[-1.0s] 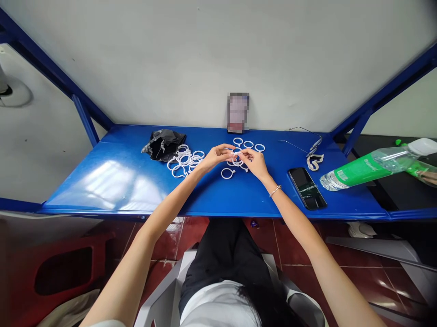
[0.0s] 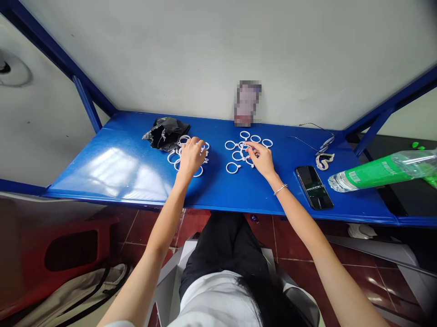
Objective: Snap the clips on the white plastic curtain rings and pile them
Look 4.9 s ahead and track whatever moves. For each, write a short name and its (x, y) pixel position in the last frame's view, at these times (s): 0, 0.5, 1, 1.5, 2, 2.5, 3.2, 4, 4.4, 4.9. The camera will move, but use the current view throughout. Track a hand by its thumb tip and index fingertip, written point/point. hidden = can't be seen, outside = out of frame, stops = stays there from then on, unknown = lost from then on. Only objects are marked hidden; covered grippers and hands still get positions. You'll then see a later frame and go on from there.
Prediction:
white plastic curtain ring: (244, 146) (243, 146) (243, 146) (242, 148) (241, 151) (240, 151) (237, 154) stops
right hand: (248, 148)/(242, 144) (248, 149)/(242, 145) (247, 147)/(242, 144) (243, 149)/(239, 147) (244, 151)/(240, 148) (244, 151)/(240, 148) (241, 153)/(240, 152) (241, 152)/(242, 155) stops

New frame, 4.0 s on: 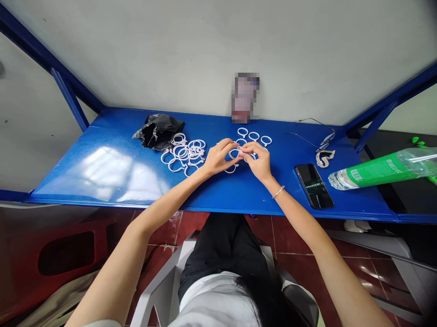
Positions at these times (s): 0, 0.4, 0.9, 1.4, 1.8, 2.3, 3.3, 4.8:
white plastic curtain ring: (235, 153) (235, 153) (236, 153) (235, 152) (236, 153) (237, 153) (237, 152) (262, 149)
left hand: (242, 156)/(239, 148) (242, 156)/(241, 146) (242, 156)/(242, 144) (240, 156)/(242, 142) (242, 157)/(241, 143) (242, 158)/(242, 145) (242, 157)/(242, 145) (207, 141)/(211, 139)
right hand: (239, 151)/(239, 153) (240, 151)/(241, 155) (240, 151)/(242, 155) (241, 150)/(242, 148) (241, 150)/(243, 152) (240, 151)/(244, 154) (241, 150)/(239, 152) (258, 145)/(258, 146)

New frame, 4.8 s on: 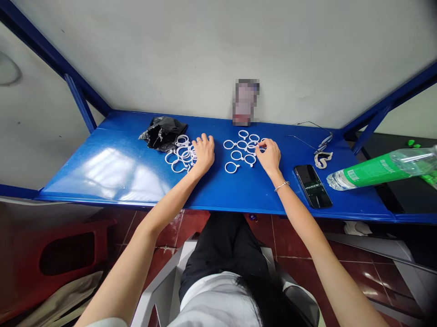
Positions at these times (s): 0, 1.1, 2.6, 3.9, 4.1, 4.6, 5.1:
white plastic curtain ring: (202, 144) (234, 149) (249, 155) (239, 154) (239, 153) (238, 151) (237, 155)
left hand: (210, 143)/(213, 141) (239, 148)/(241, 142) (246, 162)/(247, 159) (243, 156)/(244, 147) stops
right hand: (258, 146)/(258, 148) (239, 153)/(235, 155) (243, 151)/(244, 150) (242, 149)/(242, 149) (242, 149)/(243, 149) (243, 149)/(241, 146) (244, 151)/(242, 150)

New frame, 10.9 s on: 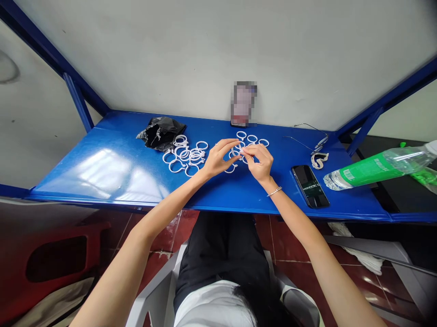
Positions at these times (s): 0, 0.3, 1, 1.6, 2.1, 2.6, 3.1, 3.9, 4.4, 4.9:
white plastic curtain ring: (237, 151) (238, 151) (235, 153) (235, 153) (235, 153) (235, 153) (237, 151) (251, 149) (260, 154) (260, 154)
white plastic curtain ring: (201, 145) (201, 145) (201, 145) (201, 145) (201, 145) (201, 145) (201, 145) (214, 139) (232, 153) (233, 155)
left hand: (241, 156)/(242, 143) (243, 158)/(243, 145) (244, 158)/(241, 147) (243, 159)/(241, 146) (242, 158)/(240, 147) (243, 160)/(240, 148) (235, 154)/(234, 139) (221, 139)/(216, 143) (237, 146)/(233, 149) (237, 146)/(237, 149)
right hand: (242, 151)/(240, 153) (243, 152)/(242, 152) (240, 151)/(237, 152) (240, 152)/(238, 152) (239, 152)/(240, 153) (240, 151)/(242, 156) (240, 150)/(237, 151) (247, 147)/(246, 148) (229, 160)/(233, 153) (233, 156)/(232, 157)

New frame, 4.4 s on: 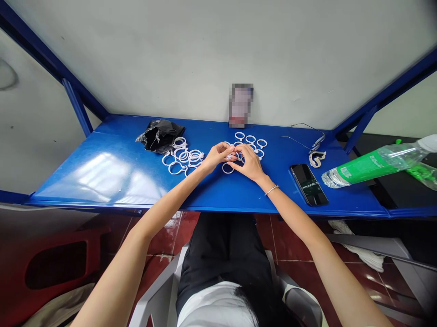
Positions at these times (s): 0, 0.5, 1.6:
left hand: (236, 146)/(231, 150) (236, 146)/(235, 149) (243, 165)/(240, 154)
right hand: (228, 161)/(232, 153) (231, 156)/(231, 157) (239, 152)/(235, 153)

